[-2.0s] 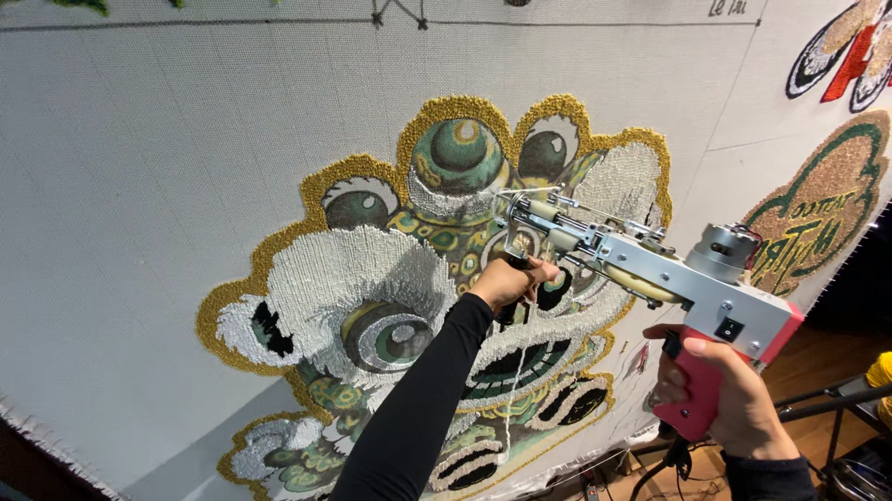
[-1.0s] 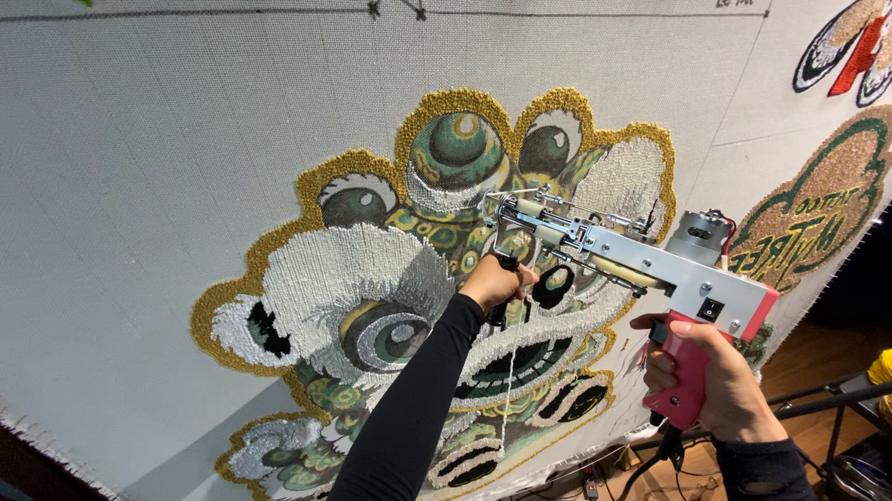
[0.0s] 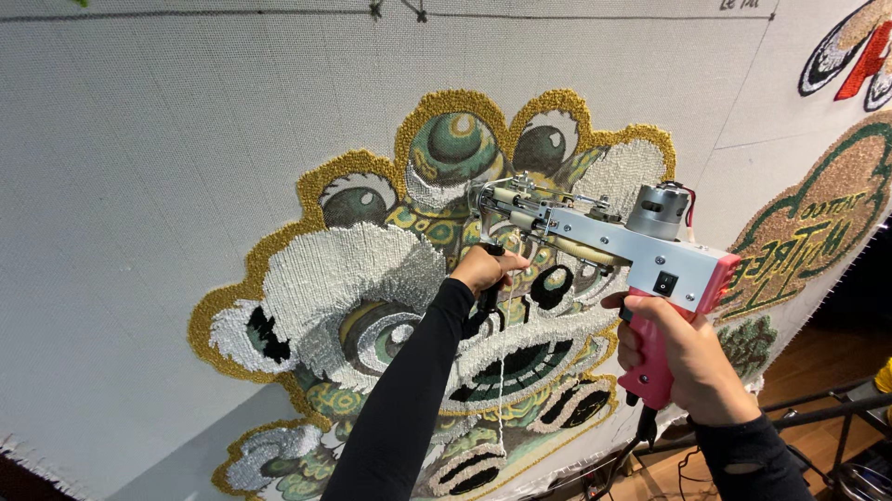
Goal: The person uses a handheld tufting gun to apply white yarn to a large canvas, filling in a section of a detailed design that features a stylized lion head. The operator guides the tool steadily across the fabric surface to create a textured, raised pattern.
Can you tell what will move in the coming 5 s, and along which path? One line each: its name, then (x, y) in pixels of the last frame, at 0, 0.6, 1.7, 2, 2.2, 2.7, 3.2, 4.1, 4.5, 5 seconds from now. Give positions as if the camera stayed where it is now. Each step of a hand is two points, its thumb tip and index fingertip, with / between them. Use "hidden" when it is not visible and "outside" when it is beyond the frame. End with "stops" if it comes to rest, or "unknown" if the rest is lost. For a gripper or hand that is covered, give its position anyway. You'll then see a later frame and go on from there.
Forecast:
pink and silver tufting gun: (624, 252) (611, 251) (609, 254) (609, 255) (632, 261) (688, 282) (672, 282) (642, 262) (614, 256) (601, 257)
white yarn strand: (502, 313) (499, 310) (503, 305) (490, 302) (506, 304) (537, 321) (535, 319) (527, 310) (508, 303) (494, 301)
left hand: (524, 259)/(524, 264) (517, 242)/(511, 260) (511, 240)/(513, 243) (515, 244)/(516, 238) (531, 256)/(526, 240) (552, 274)/(548, 280) (547, 283)/(549, 286) (531, 263)/(537, 268) (516, 263)/(515, 272) (506, 268)/(503, 274)
right hand: (633, 301)/(631, 309) (610, 302)/(603, 314) (609, 308)/(598, 316) (610, 310)/(594, 312) (639, 318)/(617, 313) (701, 345)/(656, 333) (690, 343)/(646, 335) (656, 319)/(633, 321) (618, 310)/(610, 316) (598, 312)/(583, 314)

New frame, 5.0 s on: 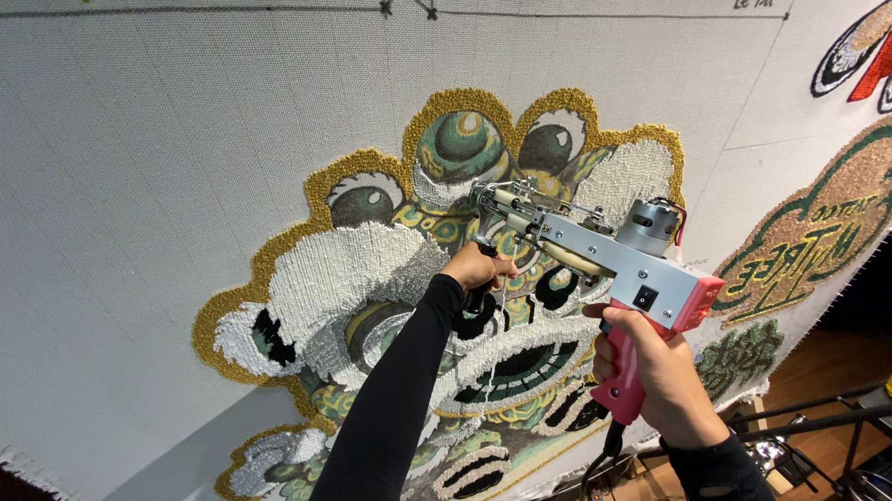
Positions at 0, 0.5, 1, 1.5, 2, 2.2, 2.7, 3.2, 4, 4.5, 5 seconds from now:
pink and silver tufting gun: (613, 257) (615, 259) (615, 257) (616, 260) (619, 260) (625, 266) (690, 292) (704, 295) (669, 268) (634, 253) (631, 254)
white yarn strand: (502, 299) (507, 298) (506, 290) (505, 284) (503, 279) (506, 280) (548, 308) (548, 303) (538, 296) (520, 282) (513, 281)
left hand: (514, 266)/(512, 273) (517, 248)/(511, 258) (516, 244)/(514, 250) (521, 243)/(519, 256) (518, 240)/(519, 248) (525, 245)/(525, 242) (559, 268)/(561, 276) (566, 272)/(562, 281) (548, 275)/(542, 280) (534, 262)/(536, 267) (532, 269)/(524, 274)
right hand: (610, 314)/(594, 316) (606, 310)/(595, 319) (610, 312)/(606, 316) (613, 314)/(607, 320) (614, 313)/(605, 322) (620, 319)/(607, 323) (704, 356)/(663, 351) (720, 363)/(672, 353) (688, 328)/(645, 331) (650, 309)/(627, 314) (642, 311)/(628, 317)

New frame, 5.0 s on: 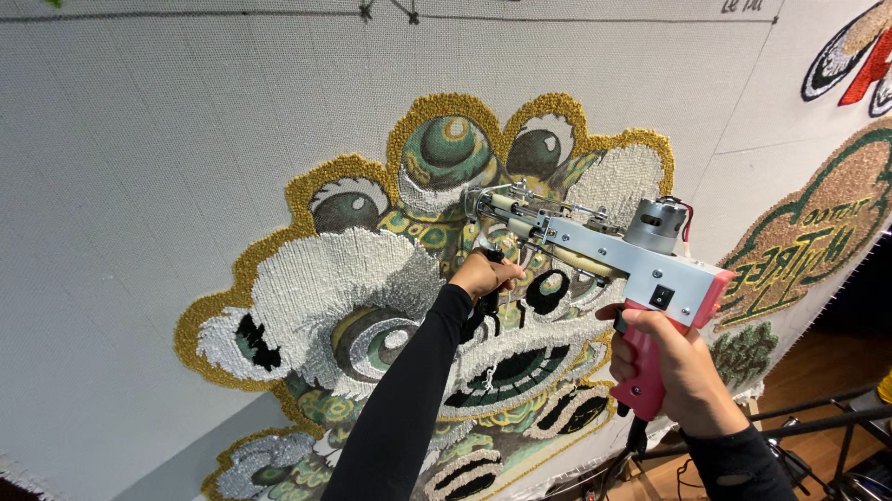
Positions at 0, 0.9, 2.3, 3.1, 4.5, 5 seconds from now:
pink and silver tufting gun: (620, 257) (606, 261) (664, 290) (656, 339) outside outside
white yarn strand: (505, 285) (503, 269) (542, 258) (516, 248) (528, 394) (561, 403)
left hand: (523, 273)/(515, 278) (508, 246)/(506, 252) (549, 261)/(551, 265) (524, 311)/(524, 307) (516, 444)/(512, 434) (537, 454)/(526, 438)
right hand: (630, 315)/(618, 321) (604, 317)/(597, 326) (678, 360)/(639, 349) (697, 413)/(638, 394) (555, 423)/(543, 424) (600, 449)/(586, 447)

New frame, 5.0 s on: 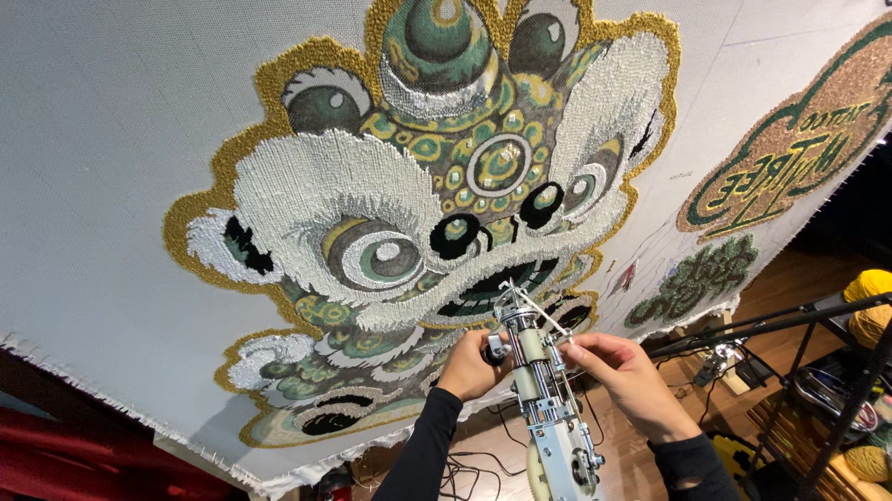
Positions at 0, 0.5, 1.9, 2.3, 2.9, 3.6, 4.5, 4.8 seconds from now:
pink and silver tufting gun: (551, 424) (552, 427) (549, 442) (602, 387) (693, 277) (719, 195) (692, 182) (676, 176)
white yarn strand: (541, 312) (554, 325) (533, 314) (502, 258) (552, 179) (557, 83) (542, 86) (532, 85)
left hand: (515, 360)/(506, 345) (515, 361)/(499, 342) (502, 361)/(491, 350) (500, 320)/(498, 322) (551, 254)/(530, 270) (548, 179)/(526, 199) (530, 181)/(510, 197) (522, 178)/(503, 188)
right hand: (576, 353)/(562, 351) (595, 363)/(583, 363) (580, 380)/(568, 347) (626, 461)/(595, 409) (694, 345)/(688, 342) (719, 273)/(697, 262) (688, 261)/(667, 251) (674, 247)/(653, 244)

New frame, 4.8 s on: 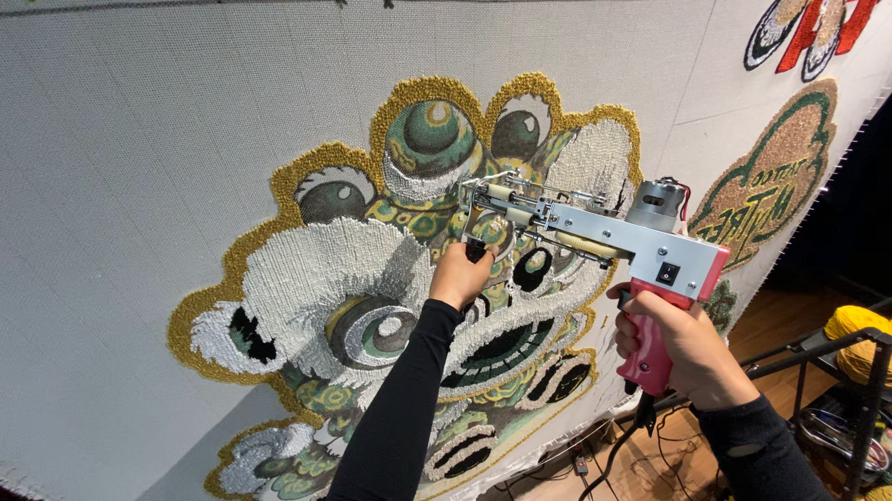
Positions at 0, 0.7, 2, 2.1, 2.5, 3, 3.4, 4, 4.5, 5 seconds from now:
pink and silver tufting gun: (623, 239) (643, 254) (566, 241) (564, 244) (566, 240) (563, 244) (564, 246) (570, 245) (618, 262) (646, 272)
white yarn strand: (493, 175) (505, 186) (470, 168) (469, 170) (478, 165) (483, 164) (476, 163) (481, 154) (497, 179) (518, 179)
left hand: (495, 250)/(480, 260) (507, 261)/(491, 273) (455, 240)/(440, 248) (452, 239)/(438, 246) (450, 234)/(440, 239) (451, 234)/(439, 243) (450, 233)/(441, 243) (453, 229)/(443, 238) (499, 253)/(489, 269) (519, 254)/(503, 275)
right hand: (630, 300)/(613, 298) (653, 321)/(654, 326) (563, 296)/(550, 293) (559, 297)/(543, 294) (557, 298)/(544, 295) (555, 299)/(544, 299) (557, 299)/(548, 300) (561, 300)/(547, 297) (627, 326)/(610, 327) (649, 340)/(617, 323)

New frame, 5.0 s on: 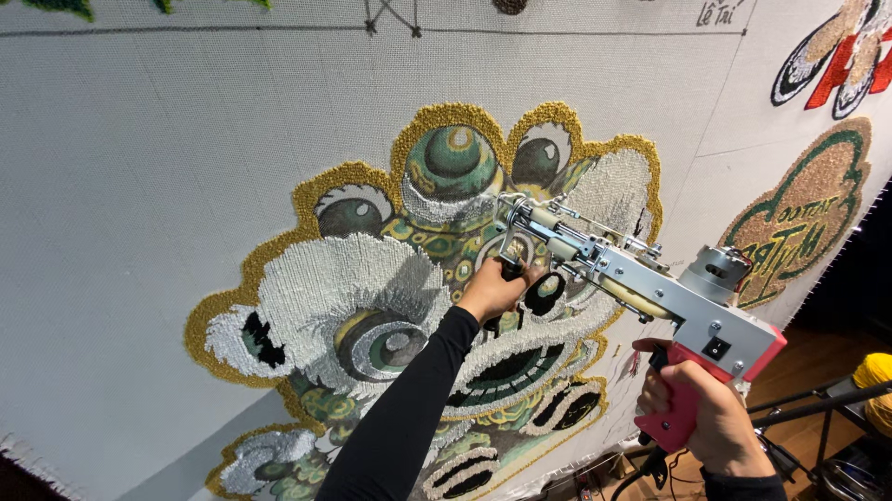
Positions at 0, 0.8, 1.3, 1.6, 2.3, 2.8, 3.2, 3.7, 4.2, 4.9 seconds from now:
pink and silver tufting gun: (669, 298) (674, 291) (712, 329) (695, 364) (693, 379) (692, 380) (693, 377) (695, 375) (687, 370) (679, 314)
white yarn strand: (541, 198) (536, 184) (562, 214) (537, 266) (528, 270) (522, 257) (511, 264) (508, 267) (505, 268) (513, 225)
left hand: (539, 272)/(522, 292) (484, 183)/(495, 183) (499, 203)/(529, 221) (551, 247)/(540, 270) (546, 257)/(539, 263) (532, 240)/(530, 244) (525, 244)/(524, 249) (523, 254)/(520, 259) (522, 257)/(518, 262) (494, 274)/(530, 301)
right hand: (670, 368)/(637, 348) (673, 365)/(639, 345) (720, 406)/(698, 378) (718, 440)/(678, 413) (721, 455)/(678, 428) (717, 456)/(676, 428) (714, 450)/(674, 426) (717, 449)/(676, 428) (709, 446)/(668, 426) (691, 390)/(659, 370)

